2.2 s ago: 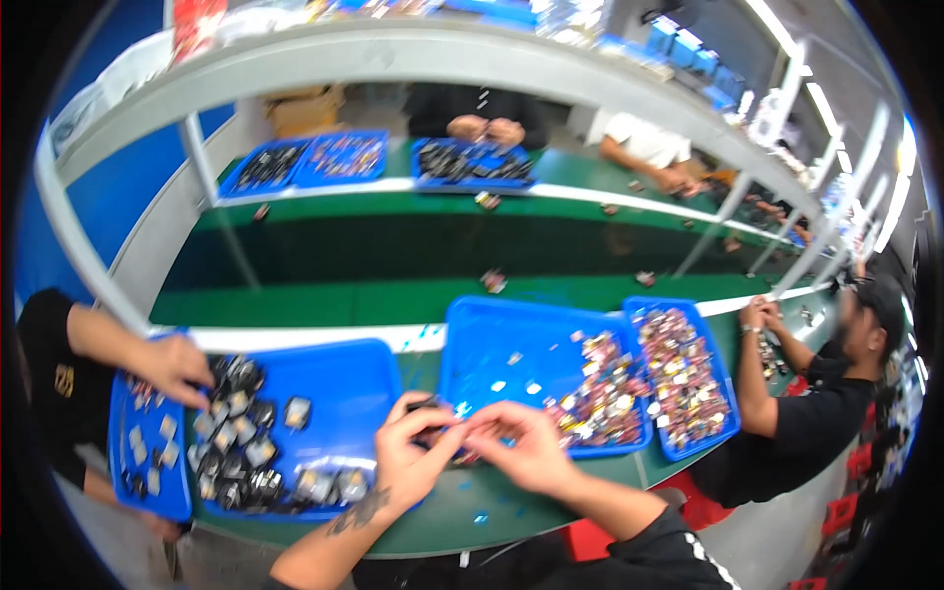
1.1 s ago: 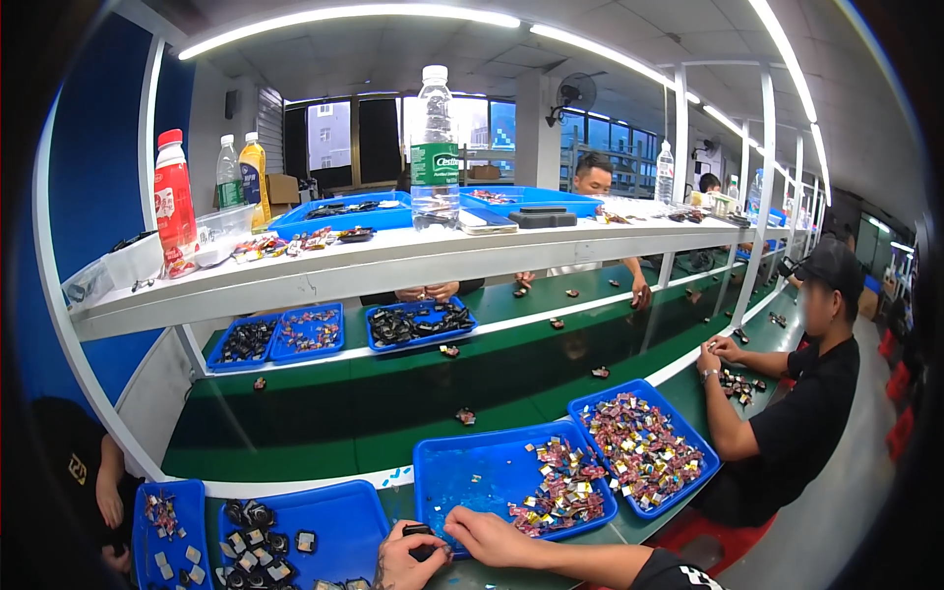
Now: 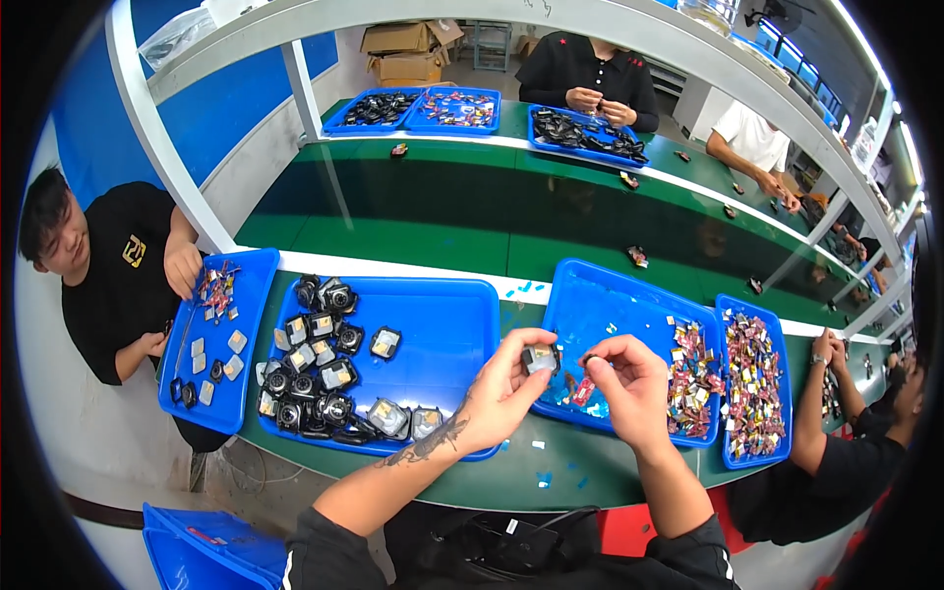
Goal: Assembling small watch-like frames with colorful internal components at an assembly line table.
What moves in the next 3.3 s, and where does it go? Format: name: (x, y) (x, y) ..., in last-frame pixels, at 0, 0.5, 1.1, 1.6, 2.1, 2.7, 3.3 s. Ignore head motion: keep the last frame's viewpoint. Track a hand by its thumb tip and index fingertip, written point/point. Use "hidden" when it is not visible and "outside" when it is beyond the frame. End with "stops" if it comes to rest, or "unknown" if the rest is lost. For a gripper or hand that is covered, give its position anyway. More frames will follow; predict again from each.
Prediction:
black square watch case: (540, 358) (544, 370) (565, 354) (576, 359) (566, 350) (570, 378) (571, 383)
red circuit board with battery: (583, 388) (568, 411) (568, 390) (571, 386) (575, 376) (579, 407) (586, 396)
left hand: (550, 375)/(549, 343) (534, 374)/(532, 349) (544, 384)/(552, 346) (541, 386)/(552, 353) (534, 368)/(530, 322) (550, 409)/(563, 392) (552, 409)/(556, 402)
right hand: (585, 368)/(584, 361) (552, 399)/(547, 384) (561, 374)/(562, 365) (570, 373)/(591, 374) (569, 389)/(575, 370) (577, 407)/(576, 408) (568, 411)/(573, 393)

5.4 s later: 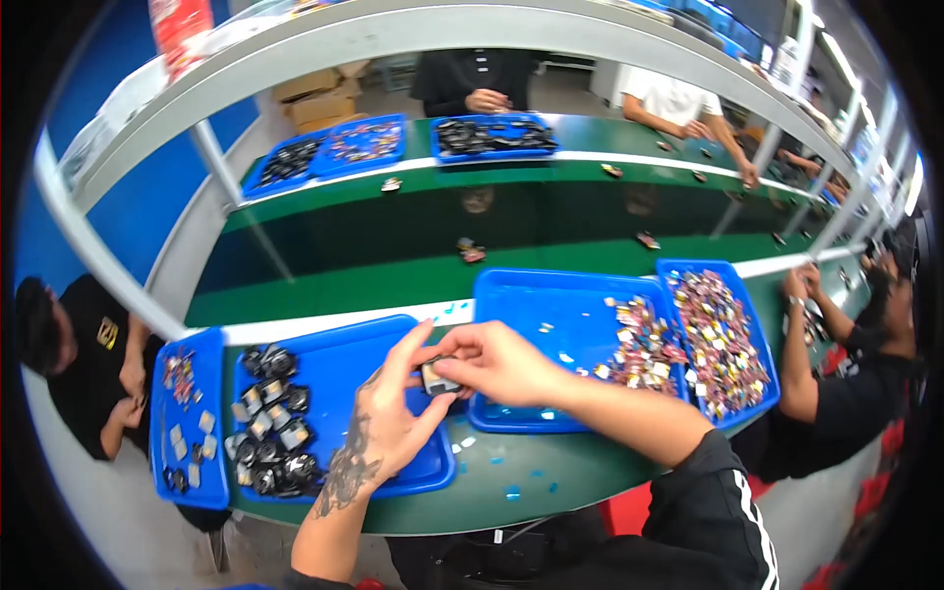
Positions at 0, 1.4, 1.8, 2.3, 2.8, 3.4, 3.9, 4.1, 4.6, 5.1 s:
black square watch case: (440, 376) (473, 381) (457, 377) (411, 359) (424, 365) (460, 386) (474, 395) (459, 385) (455, 368) (476, 376)
red circuit board with battery: hidden (524, 401) (500, 401) (453, 367) (493, 453) (500, 402) (502, 416) (488, 415) (496, 406) (492, 408)
left hand: (448, 395)/(425, 321) (515, 415)/(511, 390) (481, 390)/(491, 391) (436, 361)/(445, 357) (468, 377)/(462, 369) (501, 415)/(496, 402) (500, 417)/(500, 404) (499, 411)/(498, 402) (453, 376)/(447, 338) (482, 391)/(480, 362)
right hand: (437, 365)/(432, 365) (532, 396)/(525, 396) (496, 425)/(491, 383) (498, 465)/(493, 444) (515, 464)/(516, 455) (512, 391)/(506, 379) (509, 363)/(508, 371) (539, 363)/(537, 349) (509, 397)/(505, 390) (499, 389)/(488, 376)

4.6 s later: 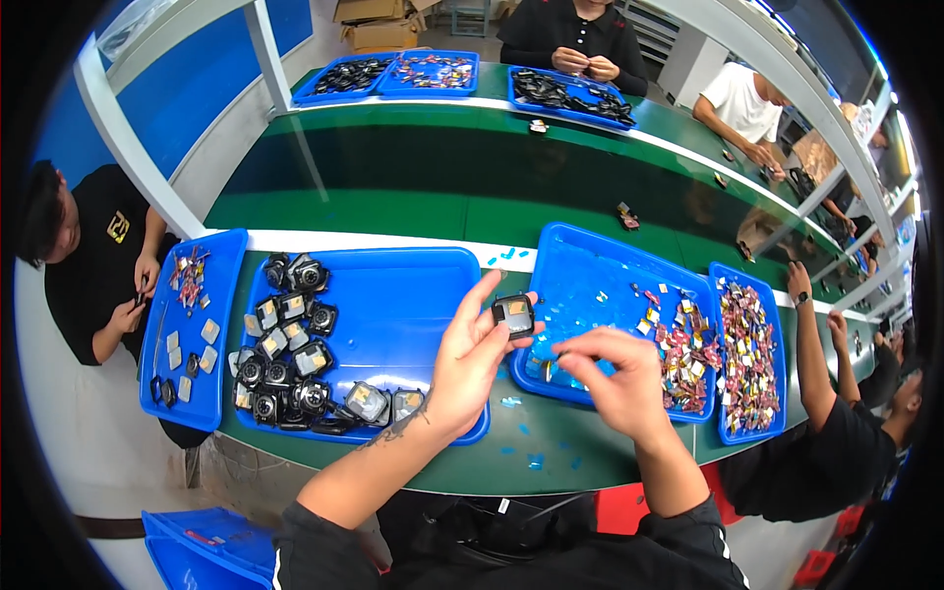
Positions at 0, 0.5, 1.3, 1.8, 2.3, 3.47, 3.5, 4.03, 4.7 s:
black square watch case: (513, 316) (538, 330) (564, 336) (558, 328) (555, 348) (564, 348) (564, 348) (552, 357) (543, 206)
red circuit board with battery: (549, 366) (542, 369) (558, 374) (571, 360) (581, 375) (567, 366) (567, 365) (558, 367) (533, 206)
left hand: (510, 324)/(508, 282) (535, 347)/(536, 315) (539, 361)/(554, 328) (529, 344)/(542, 314) (540, 376)/(562, 355) (544, 380)/(556, 341) (544, 380)/(556, 340) (548, 378)/(560, 330) unknown
right hand: (565, 359)/(562, 350) (555, 348)/(550, 332) (560, 359)/(564, 352) (571, 355)/(590, 332) (580, 376)/(577, 362) (560, 366)/(571, 361) (561, 365)/(572, 360) (560, 368)/(586, 337) (547, 208)/(557, 194)

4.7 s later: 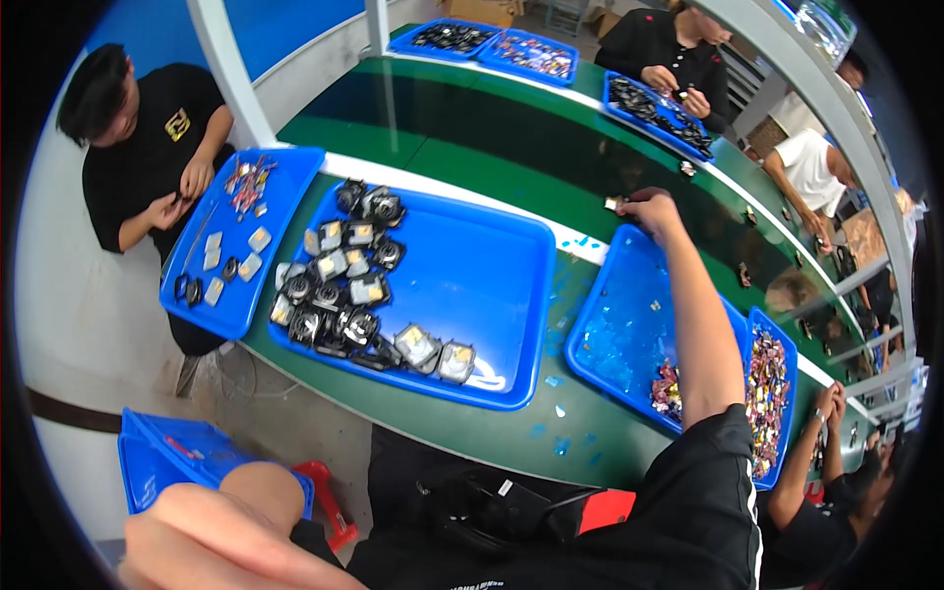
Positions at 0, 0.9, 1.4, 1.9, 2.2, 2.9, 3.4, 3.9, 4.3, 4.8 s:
black square watch case: (621, 206) (703, 228) stops
red circuit board with battery: (612, 204) (698, 223) stops
black square watch case: (417, 347) (481, 314) (596, 348) (588, 317) (588, 321) (587, 331) (586, 330) (579, 320) (582, 329) (606, 327)
red circuit board with battery: hidden hidden (628, 382) (663, 386) (616, 358) (607, 356) (611, 359) (604, 344) (620, 363) (607, 356)
left hand: outside (502, 328)/(508, 310) (595, 333)/(605, 332) (604, 358)/(619, 341) (609, 364)/(614, 344) (604, 370)/(604, 357) (605, 367)/(606, 357) (598, 359)/(599, 349) (588, 334)/(603, 309) (596, 346)/(613, 299)
right hand: (618, 211)/(629, 201) (686, 361)/(688, 351) (631, 387)/(634, 381) (670, 381)/(676, 365) (614, 365)/(647, 315) (616, 349)/(624, 347) (622, 350)/(628, 346) (647, 330)/(648, 308) (635, 350)/(631, 343) (617, 346)/(616, 331)

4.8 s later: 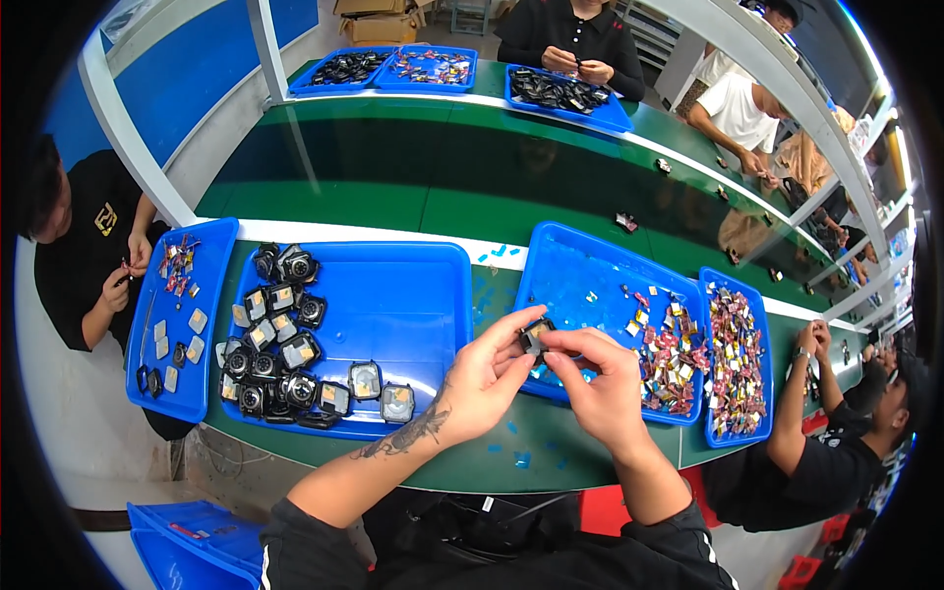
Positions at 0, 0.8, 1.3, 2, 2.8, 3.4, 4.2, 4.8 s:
black square watch case: (537, 338) (561, 340) (549, 318) (553, 363) (544, 356) (565, 204) (599, 207) (599, 207)
red circuit board with battery: (543, 367) (560, 368) (564, 358) (575, 380) (547, 370) (560, 210) (599, 212) (599, 212)
black square watch case: (366, 381) (366, 381) (366, 381) (366, 381) (366, 381) (365, 389) (488, 318) (521, 363)
red circuit board with battery: hidden hidden hidden hidden hidden hidden (629, 293) (542, 365)
left hand: (529, 359)/(538, 308) (527, 368)/(544, 321) (522, 358)/(548, 323) (531, 384)/(540, 373) (537, 381)/(553, 338) (372, 394)/(361, 374) (481, 308)/(482, 306) (527, 367)/(532, 346)
right hand: (551, 355)/(546, 340) (544, 359)/(558, 353) (556, 375)/(560, 360) (563, 369)/(565, 369) (543, 372)/(556, 336) (553, 209)/(564, 199) (628, 289)/(638, 279) (551, 356)/(554, 347)

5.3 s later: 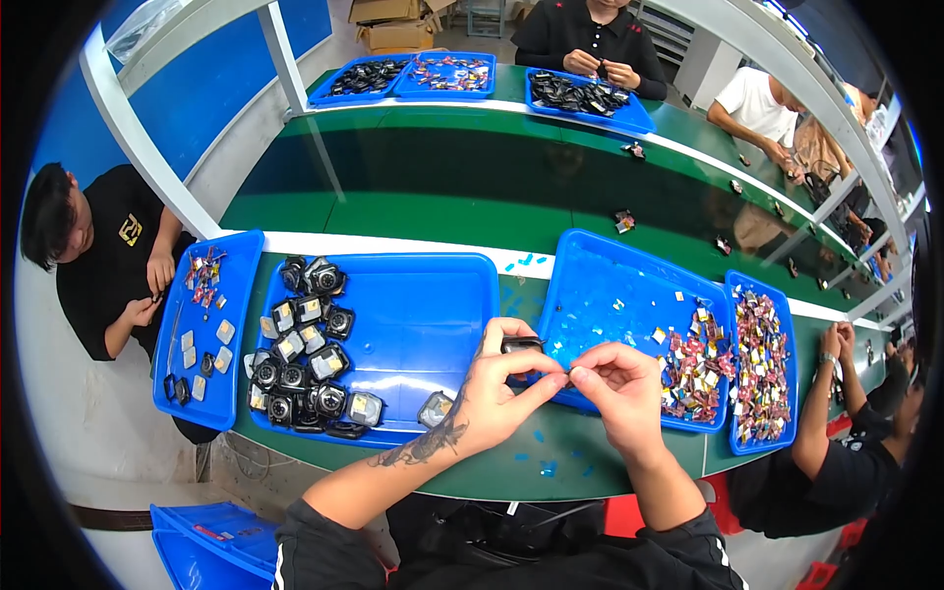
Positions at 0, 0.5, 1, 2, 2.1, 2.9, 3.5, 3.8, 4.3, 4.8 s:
black square watch case: (522, 348) (538, 362) (528, 349) (556, 352) (557, 351) (518, 313) (554, 346) (556, 344) (560, 353) (549, 339)
red circuit board with battery: (568, 381) (562, 410) (549, 368) (564, 379) (564, 378) (541, 398) (572, 396) (560, 389) (554, 386) (554, 373)
left hand: (556, 383)/(555, 369) (558, 390)/(558, 381) (548, 369)/(550, 349) (550, 375)/(550, 343) (549, 376)/(549, 342) (510, 328)/(509, 305) (542, 368)/(546, 331) (543, 370)/(549, 334) (539, 379)/(546, 343) (521, 356)/(525, 317)
right hand: (575, 371)/(576, 366) (578, 362)/(573, 372) (560, 369)/(555, 352) (567, 367)/(571, 358) (567, 367)/(570, 359) (558, 413)/(553, 391) (577, 374)/(570, 360) (561, 363)/(565, 354) (558, 369)/(568, 365) (567, 377)/(586, 355)

